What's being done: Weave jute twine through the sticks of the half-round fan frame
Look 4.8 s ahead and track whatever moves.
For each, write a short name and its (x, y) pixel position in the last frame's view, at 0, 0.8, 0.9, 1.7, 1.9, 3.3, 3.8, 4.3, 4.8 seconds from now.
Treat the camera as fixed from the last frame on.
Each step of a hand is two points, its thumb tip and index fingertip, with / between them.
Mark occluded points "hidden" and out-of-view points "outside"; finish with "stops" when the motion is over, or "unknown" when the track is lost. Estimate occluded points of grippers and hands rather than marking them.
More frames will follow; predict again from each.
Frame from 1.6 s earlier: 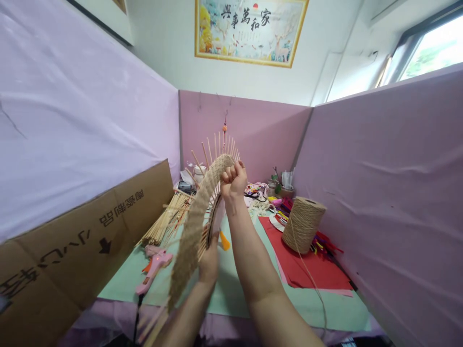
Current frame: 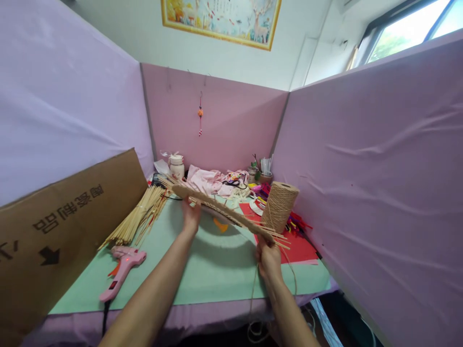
half-round woven fan frame: (221, 210) (229, 198) (229, 198) (227, 198) (226, 196) (228, 199) (228, 200) (226, 195) (227, 195)
strand of jute twine: (254, 284) (257, 282) (260, 282) (239, 200) (253, 200) (270, 188) (271, 193) (271, 209) (288, 196)
left hand: (202, 200)/(193, 195) (231, 179)/(228, 175) (232, 178)/(228, 175) (234, 178)/(231, 175) (234, 177)/(230, 174) (244, 187)/(244, 184) (244, 186)/(244, 182) (254, 187)/(246, 179) (253, 187)/(246, 180)
right hand: (258, 232)/(262, 239) (260, 233)/(268, 243) (261, 238)/(267, 247) (236, 210)/(239, 207) (256, 206)/(253, 208) (277, 186)/(271, 193) (277, 199)/(273, 197) (273, 213)/(268, 213) (290, 197)/(286, 198)

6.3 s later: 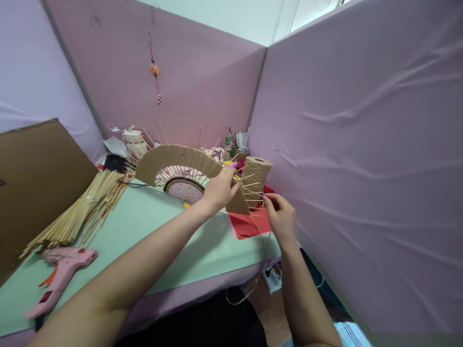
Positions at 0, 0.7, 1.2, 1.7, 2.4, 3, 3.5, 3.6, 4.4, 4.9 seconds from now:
half-round woven fan frame: (192, 172) (192, 172) (192, 170) (194, 169) (195, 169) (200, 168) (206, 170) (207, 171) (211, 179) (212, 180)
strand of jute twine: (262, 195) (247, 207) (242, 208) (258, 215) (256, 221) (244, 227) (245, 227) (247, 230) (254, 225) (251, 226)
left hand: (239, 183)/(237, 174) (239, 181)/(238, 172) (237, 192)/(242, 182) (244, 197)/(241, 181) (245, 196)/(241, 180) (244, 217)/(256, 214) (246, 215)/(248, 217) (244, 215)/(246, 217) (252, 216)/(251, 215) (240, 225)/(238, 226)
right hand: (266, 197)/(262, 197) (250, 209)/(247, 213) (242, 212)/(238, 213) (260, 218)/(256, 216) (257, 223)/(253, 222) (244, 227)/(240, 224) (247, 231)/(242, 230) (248, 232)/(244, 232) (254, 224)/(250, 225) (252, 226)/(249, 228)

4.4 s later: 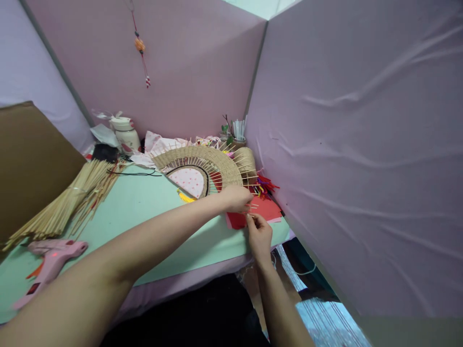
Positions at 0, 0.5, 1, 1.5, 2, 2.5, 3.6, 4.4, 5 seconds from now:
half-round woven fan frame: (204, 169) (205, 170) (205, 171) (204, 172) (204, 172) (204, 173) (190, 178) stops
strand of jute twine: (248, 215) (245, 217) (251, 222) (253, 221) (233, 225) (255, 218) (229, 213) (226, 214) (242, 216)
left hand: (246, 207)/(245, 205) (235, 216)/(232, 216) (237, 211)/(238, 214) (239, 209)/(237, 214) (242, 213)/(236, 219) (240, 213)/(234, 216) (213, 226)/(216, 227) (219, 221)/(222, 224) (216, 226)/(215, 229)
right hand: (248, 215)/(245, 216) (246, 216)/(243, 218) (252, 222)/(250, 229) (254, 222)/(251, 226) (233, 226)/(231, 228) (256, 217)/(255, 219) (224, 211)/(229, 224) (223, 213)/(227, 219) (242, 217)/(244, 210)

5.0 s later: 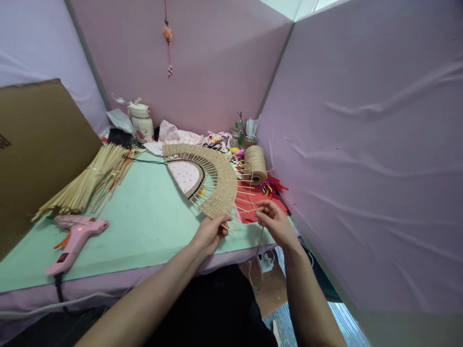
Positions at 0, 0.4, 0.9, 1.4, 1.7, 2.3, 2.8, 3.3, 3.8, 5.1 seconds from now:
half-round woven fan frame: (207, 171) (206, 170) (200, 174) (193, 176) (190, 177) (186, 177) (186, 181) stops
strand of jute twine: (255, 210) (251, 205) (239, 200) (239, 202) (232, 195) (228, 193) (217, 190) (214, 191) (216, 190) (236, 199)
left hand: (231, 216)/(229, 219) (227, 216)/(226, 220) (212, 225)/(210, 230) (195, 223)/(197, 228) (188, 227)/(189, 234) (177, 231)/(179, 239) (176, 232)/(177, 239) (159, 227)/(150, 222) (202, 181)/(200, 177) (200, 180)/(202, 175)
right hand: (256, 211)/(257, 204) (251, 203)/(254, 206) (237, 197)/(241, 203) (241, 201)/(241, 203) (232, 192)/(236, 199) (227, 192)/(231, 198) (215, 184)/(217, 192) (212, 186)/(214, 190) (214, 185)/(217, 189) (237, 192)/(243, 198)

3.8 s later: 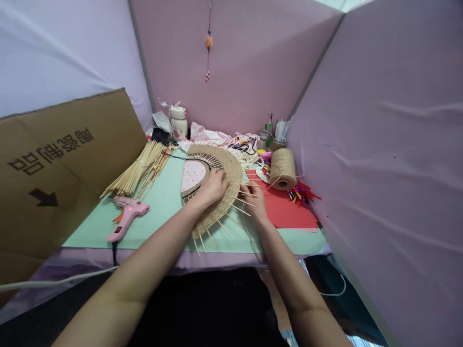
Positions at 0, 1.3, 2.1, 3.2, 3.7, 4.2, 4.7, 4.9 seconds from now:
strand of jute twine: (242, 189) (264, 201) (233, 238) (228, 247) (232, 246) (233, 256) (217, 270) (206, 271)
left hand: (230, 179)/(228, 175) (228, 178)/(230, 174) (230, 185)/(233, 183) (230, 189)/(233, 188) (218, 207)/(223, 202) (210, 241)/(215, 236) (211, 242)/(215, 241) (211, 241)/(214, 240)
right hand: (241, 184)/(243, 189) (267, 194)/(271, 201) (232, 243)/(237, 230) (229, 253)/(227, 253) (235, 244)/(234, 246) (234, 257)/(235, 260) (219, 272)/(221, 280) (208, 275)/(210, 282)

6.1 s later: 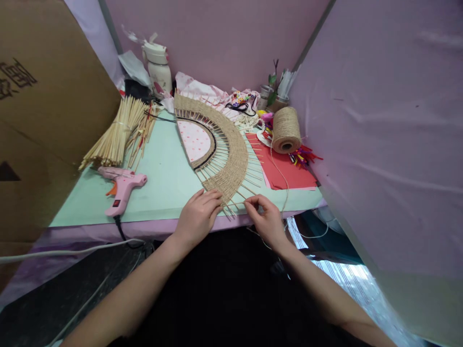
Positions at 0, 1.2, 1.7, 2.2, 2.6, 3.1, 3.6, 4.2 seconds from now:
strand of jute twine: (245, 202) (249, 210) (237, 226) (245, 201) (240, 190) (242, 192) (247, 198) (254, 204)
left hand: (221, 206)/(224, 204) (219, 210)/(225, 211) (223, 212)/(225, 212) (222, 211)/(225, 213) (224, 214)/(225, 214) (225, 216)/(232, 215) (239, 220)/(238, 206) (237, 213)/(235, 207)
right hand: (248, 203)/(247, 208) (251, 211)/(248, 210) (240, 227)/(237, 227) (248, 201)/(246, 203) (240, 190)/(239, 192) (242, 191)/(243, 194) (248, 195)/(251, 199) (255, 203)/(258, 208)

